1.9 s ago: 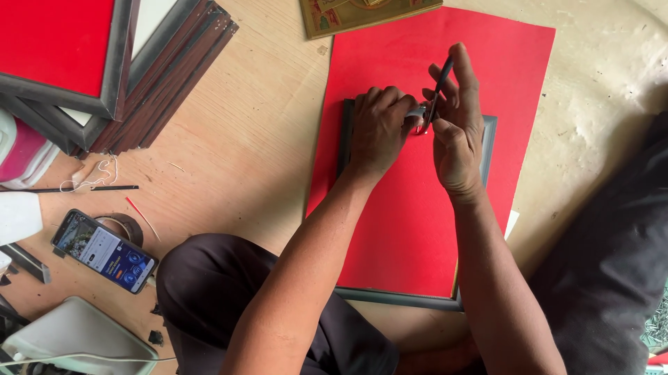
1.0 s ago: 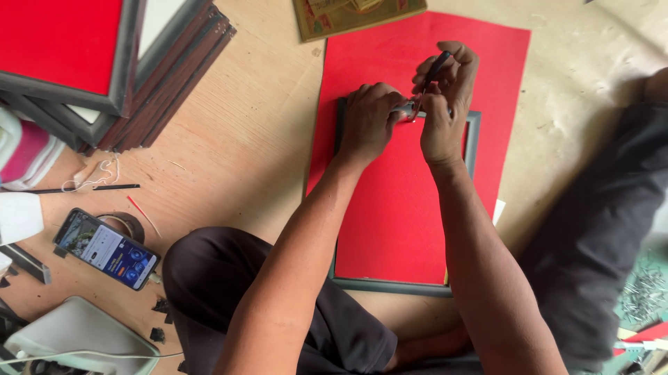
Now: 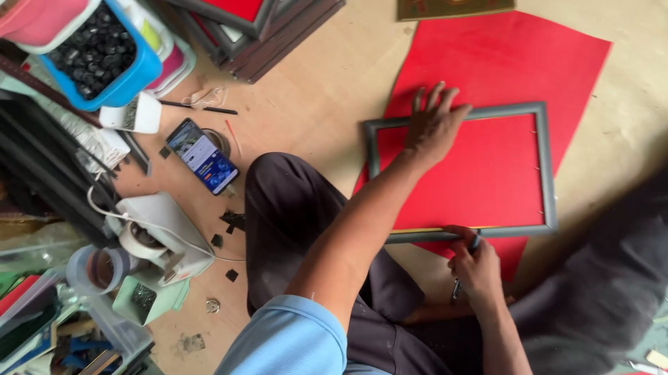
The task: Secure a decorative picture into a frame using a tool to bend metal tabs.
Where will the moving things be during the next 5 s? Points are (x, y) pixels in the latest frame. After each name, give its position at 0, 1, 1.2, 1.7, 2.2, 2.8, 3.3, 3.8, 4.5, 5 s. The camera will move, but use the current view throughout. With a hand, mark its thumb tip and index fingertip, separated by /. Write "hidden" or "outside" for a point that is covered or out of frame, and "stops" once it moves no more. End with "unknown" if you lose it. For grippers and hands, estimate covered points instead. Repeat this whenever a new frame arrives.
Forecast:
dark grey picture frame with red backing: (459, 174) (477, 199) (490, 196) stops
dark-handled pliers: (466, 266) hidden hidden outside outside outside outside outside hidden hidden
left hand: (451, 119)/(461, 105) (403, 248)/(425, 160) (430, 206)/(445, 164) (403, 239)/(419, 162) (402, 238)/(415, 161) (405, 237)/(417, 159) (404, 239)/(418, 162) (406, 236)/(418, 160) (401, 236)/(414, 161) (400, 236)/(414, 162)
right hand: (461, 243)/(449, 230) (596, 312)/(597, 298) (596, 314)/(601, 303) outside outside outside outside outside outside outside

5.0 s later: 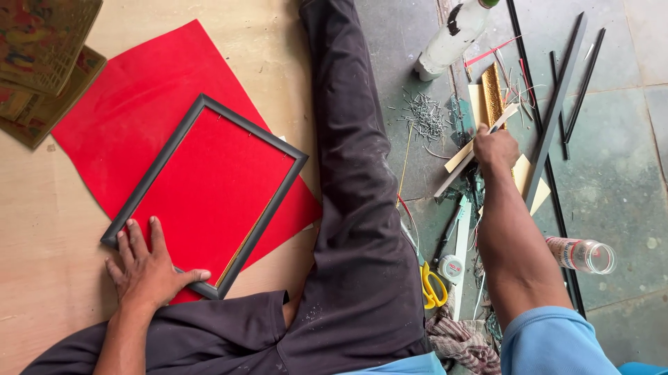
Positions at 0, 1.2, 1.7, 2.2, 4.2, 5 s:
dark grey picture frame with red backing: (206, 197) (206, 197) (206, 197) (206, 197) (160, 215) (137, 228)
long red scrap strip: (472, 155) (488, 156) (520, 177) outside hidden hidden
cream scrap strip: (480, 140) (485, 141) (517, 168) outside hidden hidden
left hand: (210, 274)/(153, 217) (213, 273)/(158, 216) (213, 275)/(155, 218) (208, 267)/(139, 221) (113, 264)/(95, 240) (62, 248)/(56, 241)
right hand: (478, 127)/(490, 146) (490, 131)/(497, 140) (532, 148)/(521, 156) outside (392, 199)/(385, 191) (85, 243)/(101, 238)

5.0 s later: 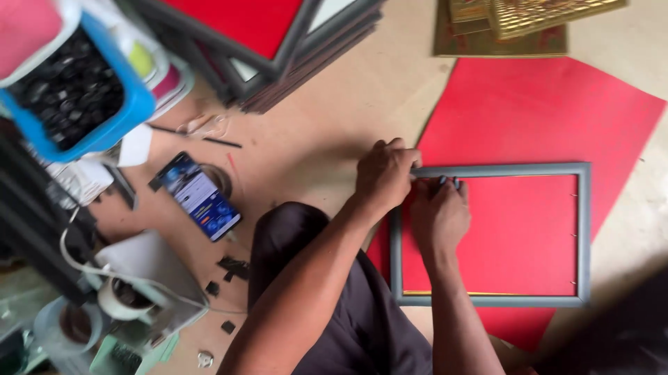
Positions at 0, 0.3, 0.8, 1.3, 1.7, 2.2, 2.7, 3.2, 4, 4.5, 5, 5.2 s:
dark grey picture frame with red backing: (490, 235) (489, 235) (483, 232) (486, 228) (487, 233) (488, 227) (488, 230) (487, 240) (475, 237) stops
dark-handled pliers: (445, 185) (439, 186) (437, 190) (442, 185) (484, 141) (448, 155) (436, 168) (498, 183) hidden hidden hidden (575, 253)
left hand: (406, 170)/(413, 165) (418, 172)/(411, 164) (414, 165)/(413, 158) (419, 174)/(415, 161) (420, 177)/(413, 163) (417, 175)/(409, 161) (409, 175)/(409, 163) (430, 185)/(428, 173) (462, 179)/(462, 173) (471, 176)/(463, 171) (472, 185)/(475, 183) (474, 180)/(478, 182)
right hand: (419, 183)/(427, 191) (419, 182)/(426, 189) (416, 185)/(423, 185) (418, 183)/(426, 186) (480, 143)/(468, 127) (455, 185)/(465, 123) (427, 198)/(446, 136) (515, 197)/(549, 146) outside unknown

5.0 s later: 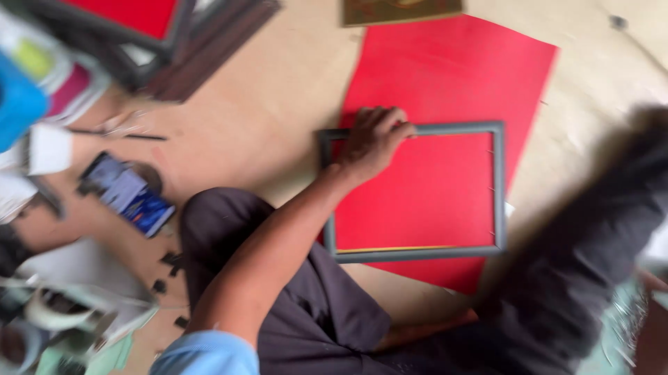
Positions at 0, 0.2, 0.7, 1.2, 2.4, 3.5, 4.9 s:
dark-handled pliers: hidden (503, 190) (449, 158) (450, 166) (433, 150) (433, 110) (424, 113)
left hand: (407, 141)/(409, 138) (409, 136)/(413, 138) (409, 144)/(414, 139) (416, 156)/(414, 125) (414, 139)/(408, 126) (413, 136)/(404, 128) (412, 137)/(401, 127)
right hand: (608, 264)/(607, 264) (471, 191)/(481, 194) (419, 157)/(431, 162) (420, 165)/(433, 168) (413, 148)/(424, 152) (442, 125)/(445, 83) (426, 144)/(435, 85)

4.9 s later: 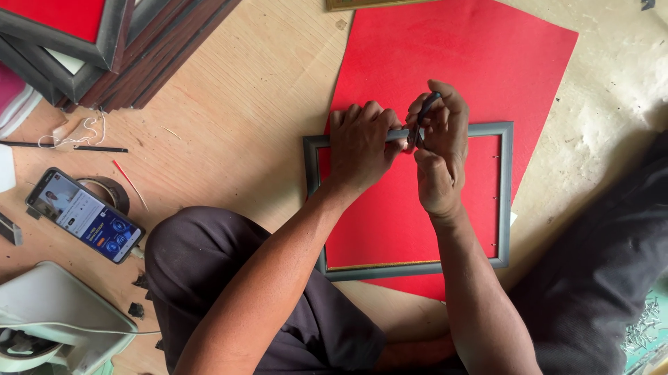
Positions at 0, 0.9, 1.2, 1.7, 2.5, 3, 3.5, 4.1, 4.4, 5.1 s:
dark grey picture frame with red backing: (410, 201) (395, 192) (388, 198) stops
dark-handled pliers: (420, 123) outside outside outside outside (506, 167) (502, 156) (539, 128) (519, 135) (510, 129)
left hand: (406, 141)/(393, 130) (418, 139)/(412, 134) (417, 153)/(422, 142) (465, 179)/(479, 147) (464, 174)/(487, 139) (474, 148)/(479, 130) (483, 147)/(467, 134) (478, 150)/(476, 134) (477, 148)/(472, 135) (476, 148)/(468, 134)
right hand: (422, 160)/(433, 87) outside (643, 352)/(656, 361) (646, 355)/(647, 364) outside (485, 165)/(491, 168) (480, 158)/(489, 161) (554, 132)/(552, 96) (531, 154)/(539, 93) (503, 174)/(551, 84)

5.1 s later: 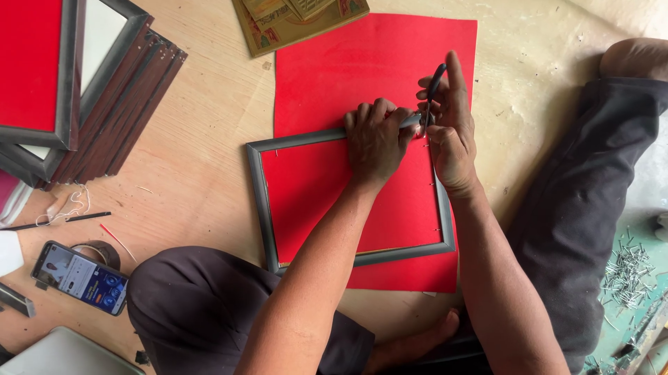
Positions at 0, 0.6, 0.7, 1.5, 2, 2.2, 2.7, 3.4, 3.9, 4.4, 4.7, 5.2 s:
dark grey picture frame with red backing: (352, 193) (351, 196) (350, 197) (369, 195) (369, 195) (369, 195) (369, 195) (369, 195) (369, 195) (369, 195) (369, 195) (356, 197)
dark-handled pliers: (429, 101) (438, 105) (461, 111) outside outside outside outside (648, 251) (419, 139) (419, 133) (451, 108) (407, 107)
left hand: (418, 126)/(408, 116) (406, 124)/(411, 115) (402, 128)/(412, 120) (402, 188)/(394, 146) (399, 187)/(391, 145) (398, 186)/(390, 145) (397, 186)/(389, 145) (399, 147)/(387, 117) (389, 130)/(386, 116) (399, 132)/(381, 123) (397, 134)/(382, 123) (391, 132)/(380, 122)
right hand: (433, 142)/(452, 55) (453, 115)/(467, 56) (496, 112)/(526, 51) (656, 271)/outside (661, 274)/outside (653, 273)/(666, 278) outside (612, 235)/(622, 237) (400, 143)/(409, 141) (401, 140)/(410, 139) (432, 105)/(420, 95) (422, 114)/(406, 82)

